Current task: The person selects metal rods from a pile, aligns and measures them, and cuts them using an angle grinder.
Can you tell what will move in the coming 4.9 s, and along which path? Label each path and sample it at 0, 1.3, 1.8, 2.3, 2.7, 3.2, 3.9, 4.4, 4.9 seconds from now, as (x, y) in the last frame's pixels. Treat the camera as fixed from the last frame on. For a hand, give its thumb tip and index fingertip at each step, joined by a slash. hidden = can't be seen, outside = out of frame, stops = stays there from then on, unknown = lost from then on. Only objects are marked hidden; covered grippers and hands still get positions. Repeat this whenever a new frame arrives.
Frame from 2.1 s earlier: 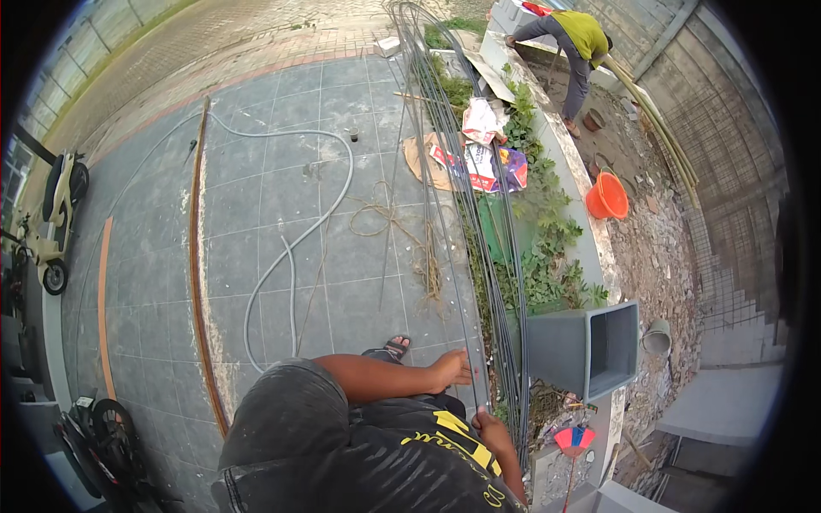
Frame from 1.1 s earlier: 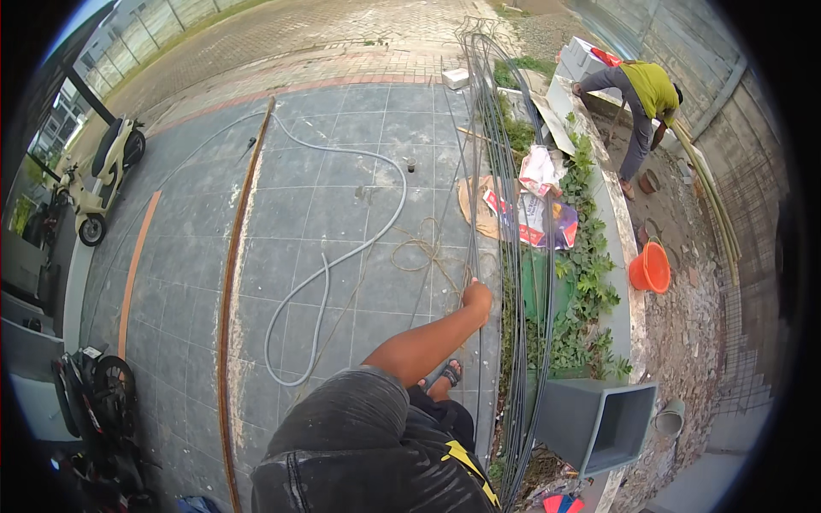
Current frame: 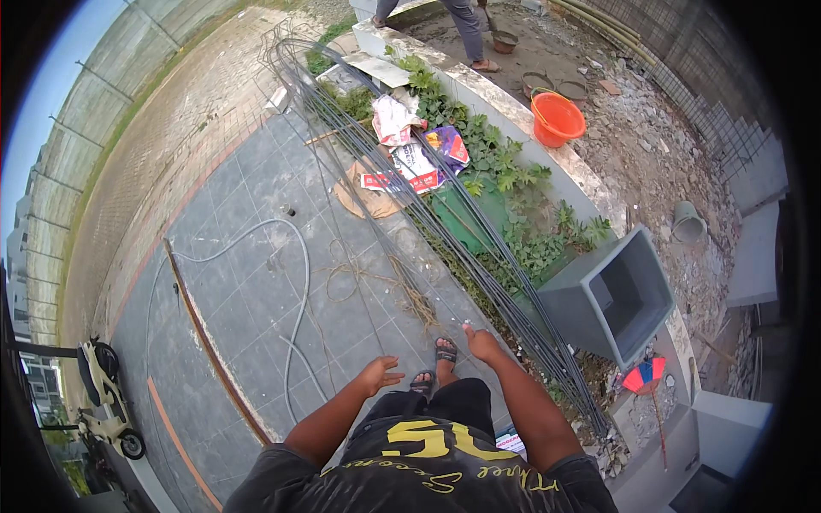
long steel rebar rod: (410, 272) (416, 371) (404, 370) (372, 291) stops
left hand: (397, 355)/(395, 357) (361, 414)/(366, 407) (356, 440)/(359, 433) (367, 454)/(369, 449) (374, 452)/(375, 447) (375, 436)/(375, 434) (413, 386)/(411, 387) (437, 373)/(435, 376) (437, 353)/(436, 358)
right hand: (461, 331)/(465, 344) (425, 369)/(422, 369) (427, 385)/(427, 384) (436, 398)/(441, 395) (436, 398)/(441, 396) (446, 377)/(454, 374) (461, 305)/(465, 304) (434, 238)/(431, 237) (423, 226)/(423, 223)

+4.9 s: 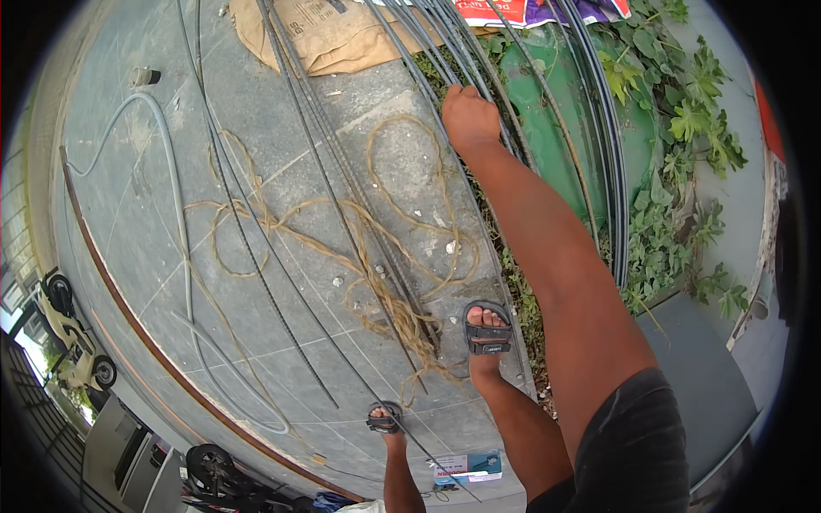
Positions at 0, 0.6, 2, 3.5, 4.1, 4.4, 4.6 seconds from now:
long steel rebar rod: (289, 280) (289, 280) (289, 280) (458, 497) stops
short steel rebar piece: (472, 128) (556, 368) outside (480, 487) stops
left hand: outside outside outside (474, 482)/(475, 477) stops
right hand: (458, 110)/(460, 102) (549, 367)/(555, 360) outside (475, 489)/(474, 488) stops

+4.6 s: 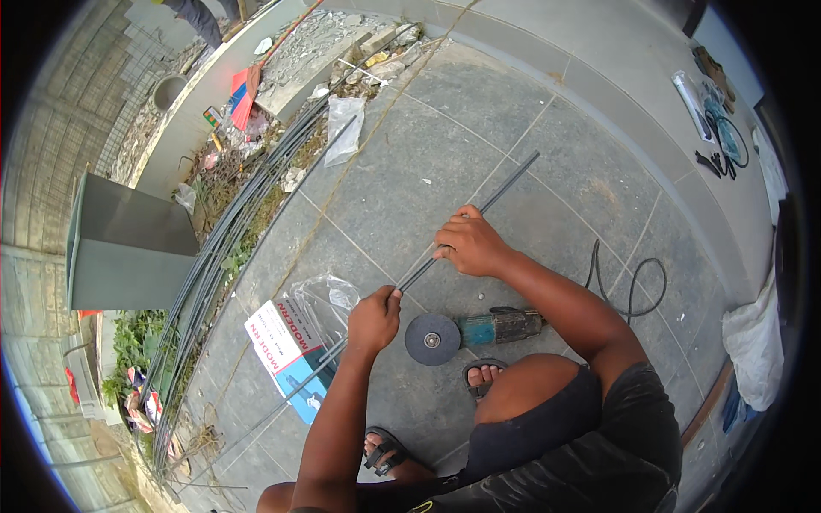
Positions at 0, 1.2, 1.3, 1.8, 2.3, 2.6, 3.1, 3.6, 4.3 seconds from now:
long steel rebar rod: (301, 385) (283, 401) (283, 398) (278, 399) (281, 404) (301, 397) (330, 407) (330, 417) (342, 411)
short steel rebar piece: (462, 231) (414, 271) (412, 273) (410, 265) (422, 271) (435, 261) (462, 263) (459, 254) (462, 248)
left hand: (399, 292)/(396, 296) (425, 283)/(418, 273) (427, 284)/(419, 273) (426, 275)/(412, 264) (263, 422)/(257, 414) (242, 405)/(240, 403) (221, 372)/(219, 370) (217, 403)/(215, 403) (215, 405)/(215, 403)
right hand: (440, 256)/(448, 248) (425, 268)/(426, 258) (425, 265)/(428, 257) (427, 260)/(432, 250) (432, 269)/(436, 255) (445, 263)/(446, 251) (471, 255)/(472, 245) (451, 251)/(476, 246) (454, 246)/(477, 243)

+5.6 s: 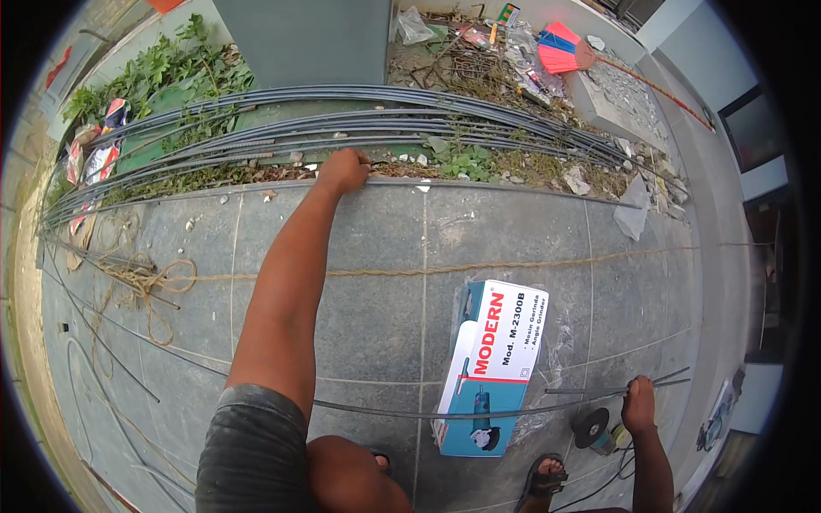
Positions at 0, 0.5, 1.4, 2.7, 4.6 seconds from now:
long steel rebar rod: (378, 412) (395, 421) (433, 432) (455, 407) (441, 393)
short steel rebar piece: (621, 390) (614, 396) (607, 404) (615, 394) (608, 378)
small whitish stone: hidden hidden (500, 176) (504, 224) (525, 396)
left hand: (364, 167)/(362, 163) (422, 174)/(422, 162) (502, 179)/(505, 175) (509, 227)/(505, 218) (528, 398)/(517, 392)
right hand: (626, 395)/(631, 387) (620, 401)/(627, 391) (613, 408)/(621, 398) (618, 396)/(625, 392) (612, 382)/(621, 380)

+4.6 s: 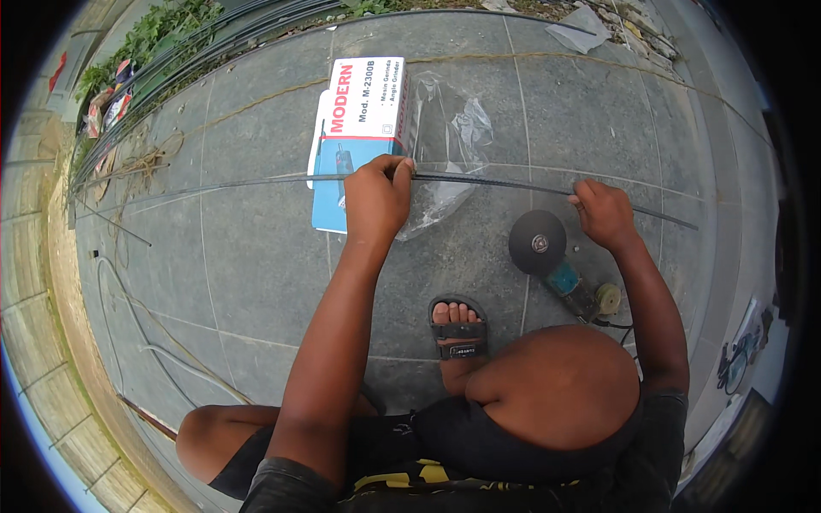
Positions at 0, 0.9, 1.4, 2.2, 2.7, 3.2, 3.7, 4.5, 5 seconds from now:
long steel rebar rod: (336, 177) (359, 178) (343, 179) (352, 178) (357, 179) (349, 179) (338, 179) (346, 179) (345, 179)
small whitish stone: (409, 165) (415, 196) (407, 175) (406, 167) (404, 185) (406, 166) stops
left hand: (408, 163)/(402, 164) (424, 206)/(417, 199) (406, 180)/(404, 163) (408, 183)/(404, 169) (409, 201)/(404, 187) (408, 180)/(404, 169) stops

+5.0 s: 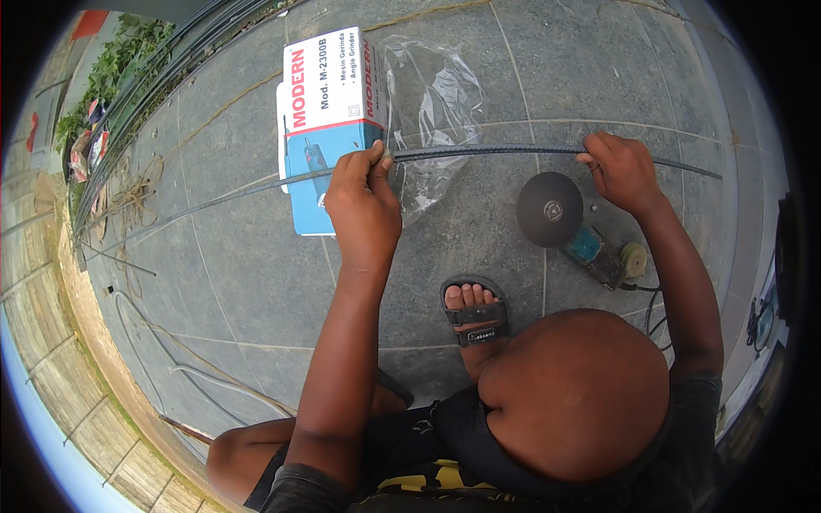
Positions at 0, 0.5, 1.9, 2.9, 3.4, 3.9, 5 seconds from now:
long steel rebar rod: (323, 172) (324, 173) (327, 176) (329, 174) (301, 181) (295, 182) (303, 180)
small whitish stone: (382, 153) (385, 156) (392, 155) (486, 230) (483, 259) stops
left hand: (382, 160)/(380, 147) (382, 166)/(384, 152) (388, 166)/(389, 154) (468, 237)/(469, 218) (387, 172)/(381, 152) (378, 147)/(373, 148) (383, 146)/(376, 154)

